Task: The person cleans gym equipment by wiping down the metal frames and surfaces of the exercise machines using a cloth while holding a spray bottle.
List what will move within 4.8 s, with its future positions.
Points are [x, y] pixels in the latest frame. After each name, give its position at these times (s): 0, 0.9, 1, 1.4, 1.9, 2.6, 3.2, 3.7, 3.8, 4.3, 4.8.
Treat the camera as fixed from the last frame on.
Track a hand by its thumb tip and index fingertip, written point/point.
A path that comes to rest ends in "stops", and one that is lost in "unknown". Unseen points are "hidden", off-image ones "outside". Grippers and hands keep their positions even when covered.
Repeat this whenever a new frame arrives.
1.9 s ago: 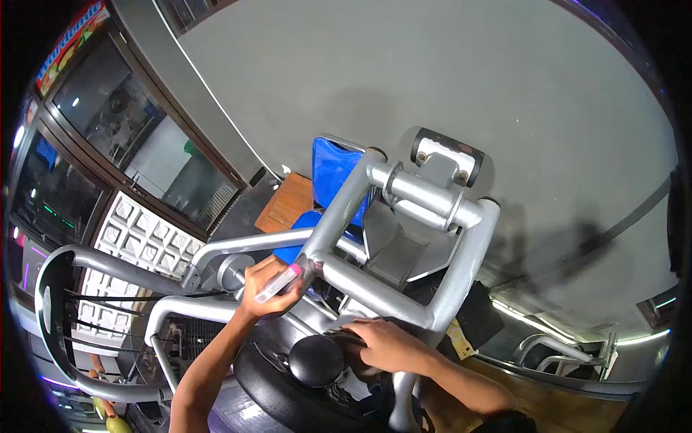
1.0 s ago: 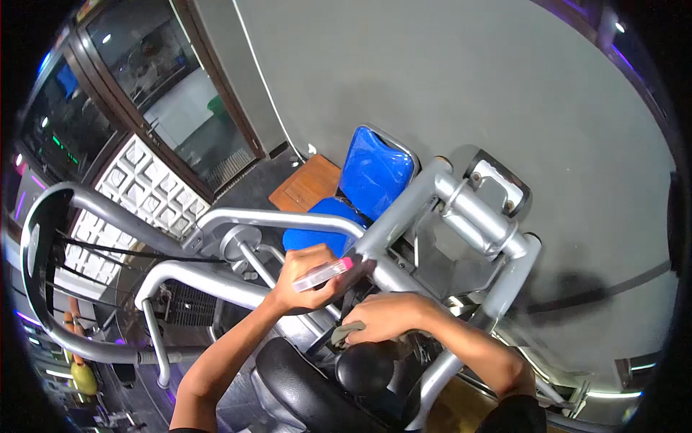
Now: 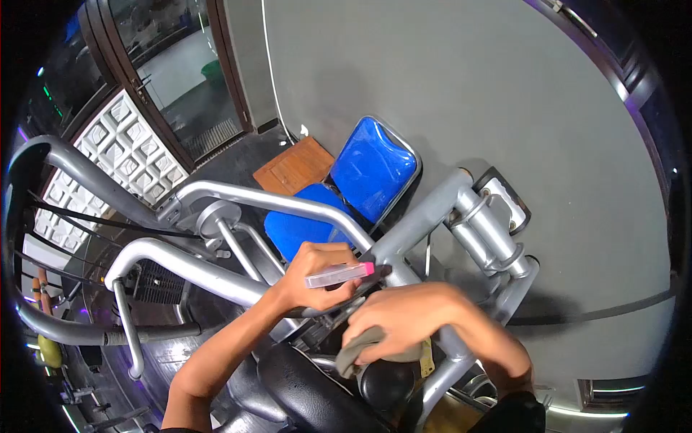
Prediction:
clear spray bottle with pink nozzle: [336, 277] [351, 331] [357, 346] [353, 377] [344, 386] [343, 381] [345, 364] [374, 321] [371, 304] [395, 267] [433, 222]
grey-green cloth: [368, 349] [396, 375] [401, 389] [400, 394] [393, 397] [420, 366] [414, 361] [427, 394] [481, 382] [452, 301] [443, 299]
left hand: [354, 282]/[353, 274] [369, 336]/[373, 329] [375, 355]/[379, 345] [368, 388]/[374, 376] [360, 392]/[365, 381] [361, 384]/[362, 377] [365, 372]/[363, 367] [419, 324]/[418, 311] [428, 306]/[425, 291] [461, 260]/[445, 265] [453, 231]/[442, 227]
right hand: [366, 360]/[353, 348] [399, 384]/[397, 360] [397, 403]/[402, 379] [393, 402]/[410, 393] [397, 401]/[398, 382] [412, 380]/[422, 357] [410, 374]/[422, 345] [425, 377]/[427, 350] [478, 369]/[475, 340] [440, 289]/[438, 270] [434, 269]/[434, 269]

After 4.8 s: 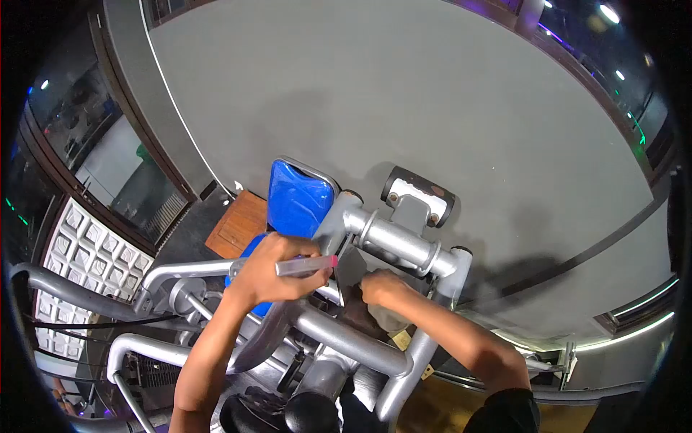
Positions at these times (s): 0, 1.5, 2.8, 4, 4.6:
clear spray bottle with pink nozzle: [301, 268] [280, 300] stops
grey-green cloth: [387, 314] [375, 304] [372, 299] [367, 298] [365, 269]
left hand: [323, 270]/[315, 268] [298, 298]/[299, 292] [297, 297]/[297, 287] [296, 297]/[298, 288] [297, 299]/[296, 293]
right hand: [366, 289]/[370, 288] [382, 288]/[383, 286] [355, 278]/[360, 264] [356, 282]/[361, 255] [373, 286]/[351, 267]

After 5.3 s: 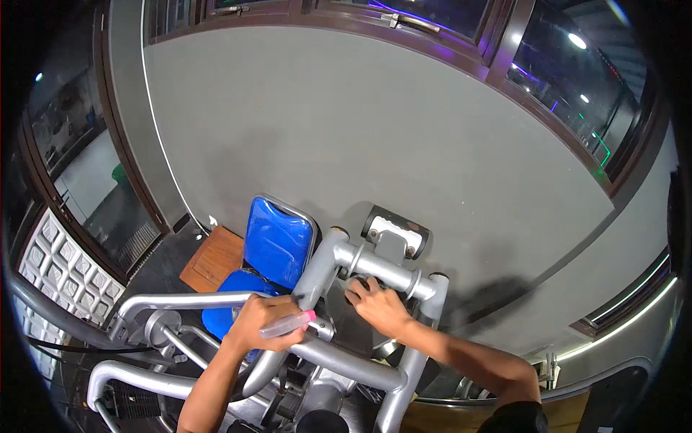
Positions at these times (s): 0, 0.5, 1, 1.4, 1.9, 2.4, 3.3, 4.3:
clear spray bottle with pink nozzle: [284, 326] [283, 324] [282, 322] [286, 305] [323, 288] [329, 296] [307, 279] [260, 297]
grey-green cloth: [359, 288] [372, 307] [386, 287] [392, 288] [418, 259] [408, 263] [394, 253] [375, 249]
left hand: [302, 326]/[300, 320] [300, 324]/[301, 320] [299, 321]/[298, 317] [304, 306]/[298, 302] [362, 279]/[351, 269] [378, 258]/[367, 264] [351, 248]/[345, 259] [290, 277]/[285, 286]
right hand: [367, 301]/[357, 290] [382, 317]/[374, 302] [390, 287]/[382, 263] [389, 270]/[384, 251] [413, 235]/[406, 221] [395, 256]/[383, 244] [399, 252]/[391, 238] [360, 225]/[358, 214]

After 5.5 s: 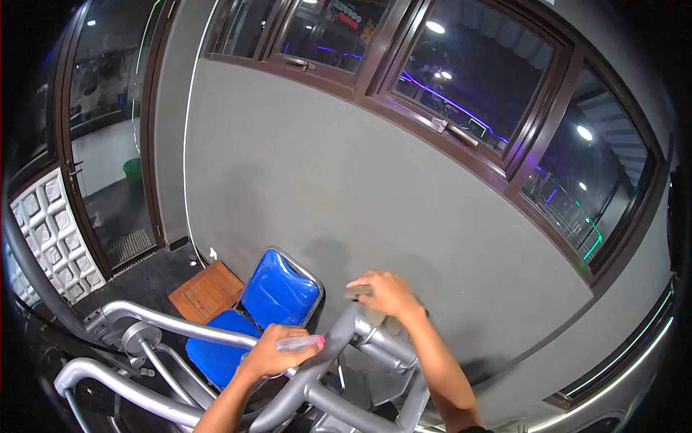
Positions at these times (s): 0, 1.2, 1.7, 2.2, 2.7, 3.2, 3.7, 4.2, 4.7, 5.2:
clear spray bottle with pink nozzle: [290, 349] [283, 349] [282, 346] [284, 351] [275, 343] [249, 346] [227, 386] [202, 430] outside outside
grey-green cloth: [370, 303] [354, 357] [336, 375] [338, 371] [337, 335] [334, 338] [301, 387] [321, 385] [297, 391] [281, 418]
left hand: [321, 345]/[309, 348] [314, 344]/[299, 350] [312, 342]/[300, 345] [316, 349]/[300, 355] [306, 340]/[293, 343] [283, 341]/[272, 348] [260, 380]/[255, 372] [237, 405]/[230, 407] [202, 401]/[208, 406] [195, 400]/[202, 404]
right hand: [362, 296]/[352, 284] [344, 347]/[337, 331] [333, 376]/[328, 356] [338, 370]/[339, 352] [334, 339]/[328, 325] [322, 336]/[320, 325] [304, 391]/[291, 377] [322, 388]/[311, 378] [280, 393]/[268, 377] [259, 417]/[249, 401]

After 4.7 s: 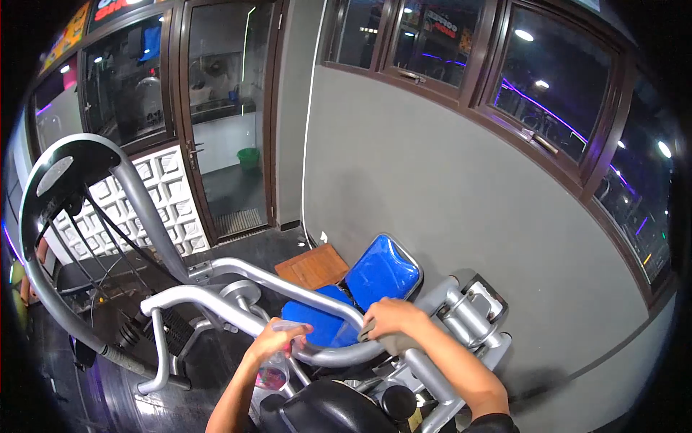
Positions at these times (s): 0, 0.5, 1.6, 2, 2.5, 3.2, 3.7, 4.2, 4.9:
clear spray bottle with pink nozzle: [277, 359] [271, 361] [273, 363] [274, 361] [273, 359] [238, 348] [246, 336] [242, 338] [236, 336]
grey-green cloth: [387, 338] [366, 356] [368, 363] [366, 363] [364, 358] [300, 359] [338, 359] [348, 351] [341, 355]
left hand: [308, 326]/[308, 334] [300, 325]/[303, 332] [297, 326]/[296, 338] [298, 328]/[296, 342] [299, 332]/[294, 346] [260, 332]/[258, 344] [268, 339]/[264, 339] [267, 340]/[261, 340] [258, 346]/[257, 343]
right hand: [373, 336]/[366, 322] [349, 351]/[345, 338] [381, 361]/[364, 363] [378, 361]/[366, 363] [375, 364]/[366, 364] [309, 363]/[295, 353] [324, 342]/[323, 332] [327, 340]/[339, 332] [334, 355]/[323, 343]

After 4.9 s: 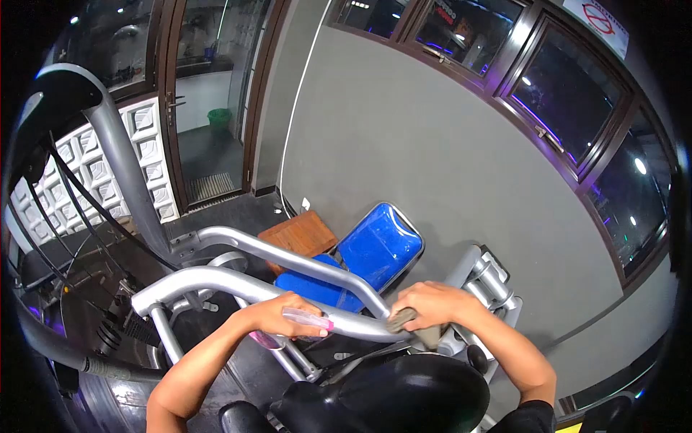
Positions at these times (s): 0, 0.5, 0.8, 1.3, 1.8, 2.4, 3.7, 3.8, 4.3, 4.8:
clear spray bottle with pink nozzle: [287, 327] [282, 327] [279, 326] [261, 311] [259, 311] [259, 309] [259, 302] [259, 301] [256, 307] hidden
grey-green cloth: [416, 326] [350, 328] [372, 327] [350, 320] [368, 330] [379, 319] [353, 312] [359, 315] [368, 322] [311, 388]
left hand: [324, 334]/[314, 330] [315, 336]/[312, 331] [313, 337]/[308, 333] [298, 309]/[298, 308] [299, 309]/[294, 309] [297, 311]/[293, 309] [283, 310]/[283, 310] [284, 310]/[284, 310] [293, 307]/[289, 306] unknown
right hand: [408, 328]/[392, 316] [355, 339]/[344, 335] [374, 351]/[382, 347] [328, 341]/[327, 336] [362, 331]/[347, 315] [360, 308]/[359, 291] [329, 307]/[325, 294] [348, 318]/[340, 306] [366, 328]/[357, 306] [322, 365]/[337, 359]

